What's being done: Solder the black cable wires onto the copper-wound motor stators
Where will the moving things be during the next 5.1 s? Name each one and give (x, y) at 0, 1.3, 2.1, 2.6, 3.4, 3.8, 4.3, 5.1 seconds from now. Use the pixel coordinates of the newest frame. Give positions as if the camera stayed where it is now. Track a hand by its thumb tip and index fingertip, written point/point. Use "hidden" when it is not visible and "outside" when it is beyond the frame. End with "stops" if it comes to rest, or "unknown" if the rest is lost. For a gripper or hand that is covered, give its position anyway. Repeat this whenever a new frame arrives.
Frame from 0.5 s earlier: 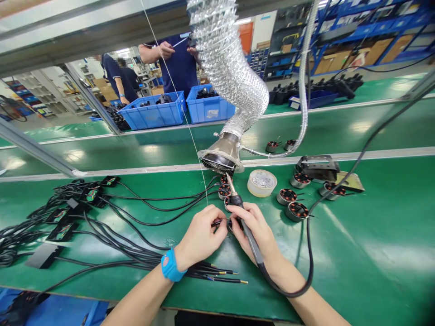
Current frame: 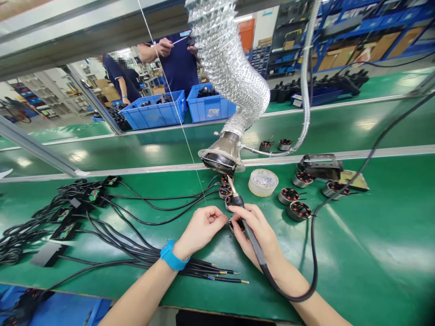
soldering iron with grey handle: (249, 232) (294, 249) (263, 238) (254, 233) (248, 238) (258, 233) (261, 232) (297, 275)
left hand: (230, 217)/(225, 224) (230, 220)/(225, 227) (230, 219)/(225, 227) (230, 219)/(225, 227) (235, 226)/(230, 231) (231, 223)/(227, 228) (230, 225)/(229, 230) (234, 224)/(230, 230)
right hand: (238, 221)/(230, 207) (267, 231)/(257, 232) (248, 222)/(241, 210) (240, 223)/(235, 207) (239, 228)/(230, 213) (242, 227)/(237, 210) (243, 222)/(243, 207) (280, 251)/(262, 252)

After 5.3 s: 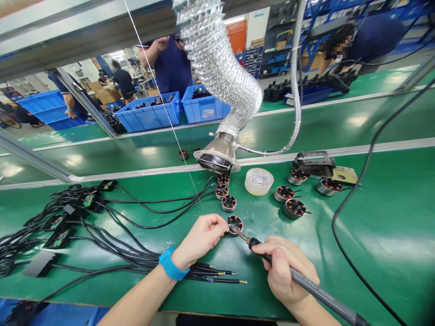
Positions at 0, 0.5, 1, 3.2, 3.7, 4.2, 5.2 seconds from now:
soldering iron with grey handle: (291, 272) (298, 268) (253, 236) hidden hidden (377, 283) (417, 325)
pair of copper-wound motor stators: (190, 155) (190, 155) (190, 155) (160, 160) hidden hidden (301, 204)
thin solder wire: (173, 129) (173, 129) (173, 129) (176, 116) stops
left hand: (230, 225)/(227, 231) (229, 225)/(228, 231) (230, 224)/(228, 231) (165, 157)/(153, 157) unknown
right hand: (276, 249)/(257, 250) (280, 243)/(260, 241) (238, 229)/(238, 208) unknown

